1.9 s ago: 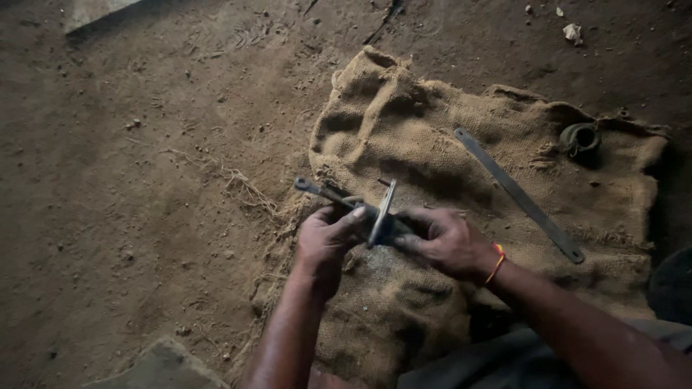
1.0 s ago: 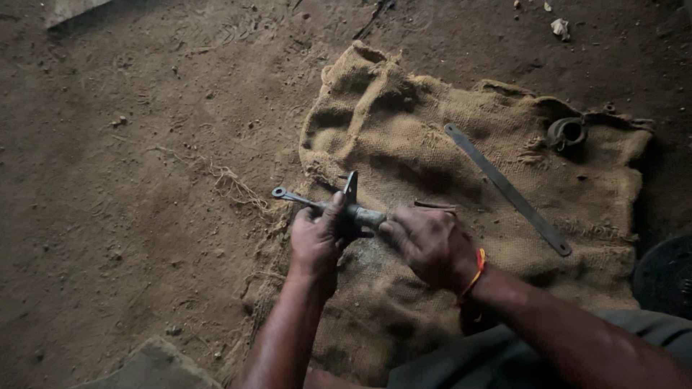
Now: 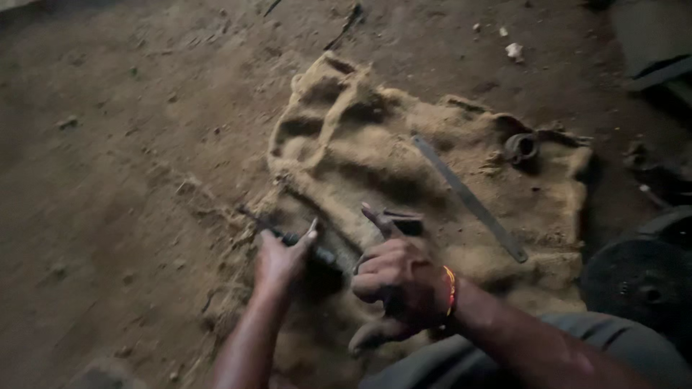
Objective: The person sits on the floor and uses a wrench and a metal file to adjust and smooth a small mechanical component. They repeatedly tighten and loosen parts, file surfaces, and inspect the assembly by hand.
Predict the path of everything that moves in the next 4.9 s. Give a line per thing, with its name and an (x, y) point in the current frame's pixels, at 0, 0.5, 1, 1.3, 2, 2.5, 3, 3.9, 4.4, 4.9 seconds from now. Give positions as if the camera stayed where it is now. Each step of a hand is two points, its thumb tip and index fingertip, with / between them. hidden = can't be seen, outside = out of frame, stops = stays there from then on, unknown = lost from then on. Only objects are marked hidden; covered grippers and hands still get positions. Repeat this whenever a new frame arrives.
metal cylinder assembly with flange and rod: (314, 254) (310, 242) (326, 231) (326, 231) (326, 231) (326, 231) (326, 231) (326, 250) (230, 213) (287, 224)
burlap sack: (405, 219) (405, 219) (405, 219) (435, 206) (474, 221) (484, 225) (447, 166) (407, 227) stops
left hand: (314, 234)/(277, 233) (306, 222)/(271, 255) (339, 127)/(306, 117) (325, 137)/(307, 132) (420, 231)/(413, 223) (406, 232)/(400, 236) (320, 68)/(275, 73) (346, 255)/(314, 238) (220, 197)/(223, 196) (275, 202)/(276, 195)
right hand: (356, 345)/(379, 298) (366, 272)/(380, 268) (374, 239)/(395, 242) (377, 232)/(410, 233) (384, 321)/(405, 306) (397, 314)/(402, 312) (385, 281)/(385, 257) (444, 275)/(444, 255) outside (518, 368)/(512, 352)

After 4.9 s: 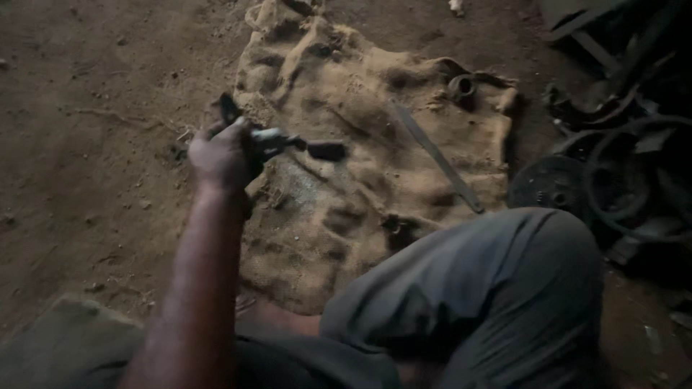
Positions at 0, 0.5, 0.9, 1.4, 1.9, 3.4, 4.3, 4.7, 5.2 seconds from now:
metal cylinder assembly with flange and rod: (251, 138) (278, 131) (266, 138) (305, 161) (297, 148) (308, 135) (340, 133) (335, 137) (340, 141)
left hand: (237, 121)/(236, 120) (272, 109)/(268, 115) (260, 119)/(252, 123) (304, 141)/(309, 150) (271, 126)/(283, 131) (294, 133)/(297, 133) (321, 128)/(332, 150) (298, 121)/(330, 149) (353, 156)/(330, 156)
right hand: (447, 264)/(442, 254) (448, 233)/(451, 223) (414, 235)/(415, 225) (337, 180)/(339, 165) (342, 164)/(330, 158) (329, 140)/(331, 135) (350, 113)/(341, 129) (349, 123)/(338, 121) (369, 103)/(358, 130)

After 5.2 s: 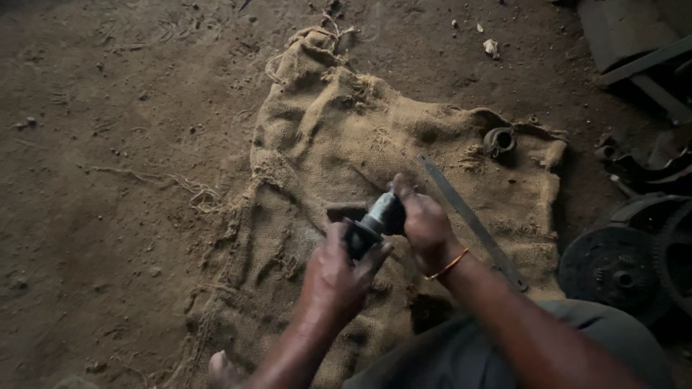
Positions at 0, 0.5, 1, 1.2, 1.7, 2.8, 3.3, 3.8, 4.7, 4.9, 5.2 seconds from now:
metal cylinder assembly with flange and rod: (368, 229) (367, 228) (363, 229) (362, 227) (365, 232) (356, 238) (354, 246) (352, 247) (352, 232) (346, 238) (353, 231)
left hand: (382, 248)/(356, 242) (371, 249)/(344, 229) (359, 250)/(345, 241) (359, 250)/(351, 248) (367, 253)/(353, 245) (338, 222)/(344, 233) (336, 228)/(342, 243) (324, 222)/(335, 238) (334, 219)/(340, 223) (313, 215)/(326, 229) (330, 222)/(336, 221)
right hand: (401, 181)/(387, 209) (406, 181)/(378, 212) (383, 205)/(375, 193) (383, 205)/(370, 194) (377, 214)/(371, 204) (359, 233)/(350, 205) (359, 240)/(348, 213) (359, 236)/(349, 212) (358, 227)/(347, 204) (353, 230)/(346, 212) (365, 219)/(358, 203)

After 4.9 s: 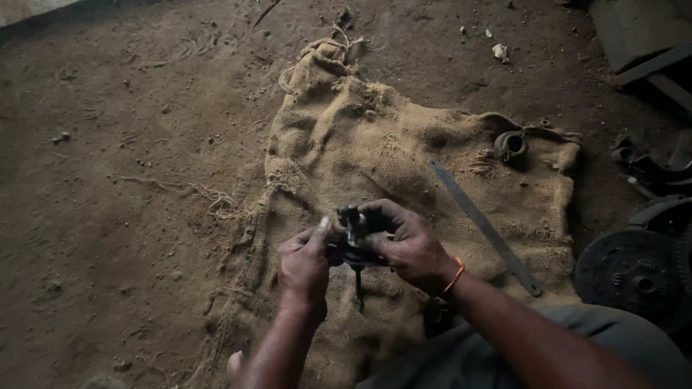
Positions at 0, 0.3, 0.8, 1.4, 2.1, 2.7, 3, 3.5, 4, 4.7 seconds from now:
flat hacksaw blade: (484, 227) (484, 227) (480, 225) (469, 234) (447, 251) (456, 250) (450, 248) stops
left hand: (322, 223)/(335, 237) (339, 230)/(345, 229) (341, 241)/(344, 236) (341, 241)/(341, 232) (344, 240)/(347, 235) (348, 245)/(350, 234) (352, 242)/(351, 231) (352, 242)/(352, 232) stops
right hand: (362, 238)/(355, 221) (374, 227)/(366, 211) (437, 201)/(450, 175) (363, 231)/(356, 218) (362, 232)/(353, 226) (369, 224)/(365, 219) (363, 231)/(360, 226) (363, 233)/(362, 227) (362, 232)/(360, 229) (360, 238)/(359, 232)

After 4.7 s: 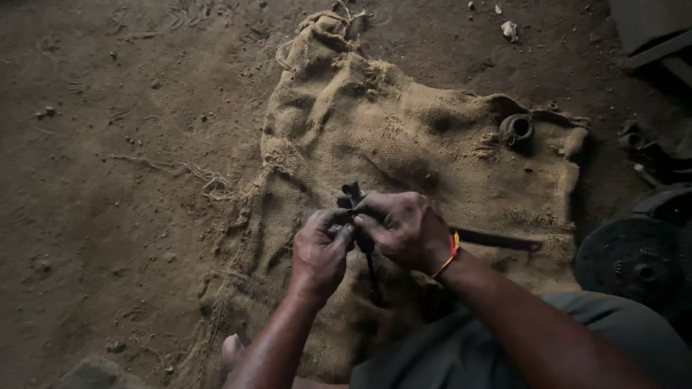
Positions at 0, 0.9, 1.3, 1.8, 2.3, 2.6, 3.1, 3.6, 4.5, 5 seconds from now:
metal cylinder assembly with flange and rod: (360, 229) (355, 233) (355, 234) (355, 230) (343, 256) (343, 241) (338, 243) stops
flat hacksaw blade: (452, 233) (452, 226) (445, 217) (439, 221) (462, 215) (468, 217) (465, 216) (460, 209) (431, 235) (446, 215)
left hand: (350, 226)/(352, 218) (338, 239)/(335, 226) (342, 237)/(337, 230) (349, 234)/(340, 230) (345, 242)/(340, 232) (351, 241)/(331, 228) (337, 237)/(331, 236) (340, 243)/(335, 223) (346, 238)/(341, 233) (343, 243)/(337, 230)
right hand: (362, 219)/(360, 214) (374, 213)/(370, 204) (366, 223)/(362, 211) (369, 209)/(368, 198) (385, 198)/(382, 188) (388, 205)/(381, 190) (391, 201)/(388, 193) (381, 209)/(384, 200) (375, 220)/(378, 214) (361, 233)/(378, 228)

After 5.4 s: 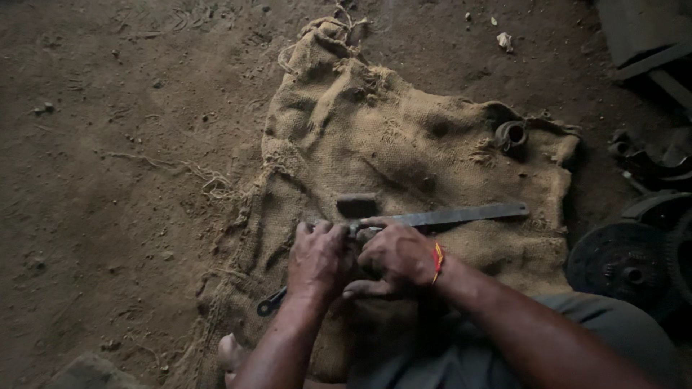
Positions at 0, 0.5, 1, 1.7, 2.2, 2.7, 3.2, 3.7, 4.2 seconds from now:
metal cylinder assembly with flange and rod: (337, 243) (339, 239) (341, 241) (338, 233) (327, 231) (307, 227) (300, 233) (292, 240) (292, 240)
dark folded piece of sandpaper: (357, 205) (357, 205) (357, 205) (357, 205) (362, 209) (374, 207) (362, 222) (368, 237) (369, 237)
left hand: (351, 240)/(344, 236) (346, 239)/(344, 222) (343, 239)/(347, 219) (344, 233)/(342, 213) (327, 233)/(320, 218) (318, 222)/(293, 190) (343, 202)/(347, 210) (352, 208)/(358, 216) (353, 216)/(356, 215)
right hand: (350, 296)/(383, 274) (345, 306)/(365, 284) (426, 175)/(391, 221) (443, 154)/(411, 190) (369, 227)/(372, 206) (385, 200)/(376, 197) (370, 212)/(361, 205) (364, 212)/(359, 211) (364, 211)/(360, 210)

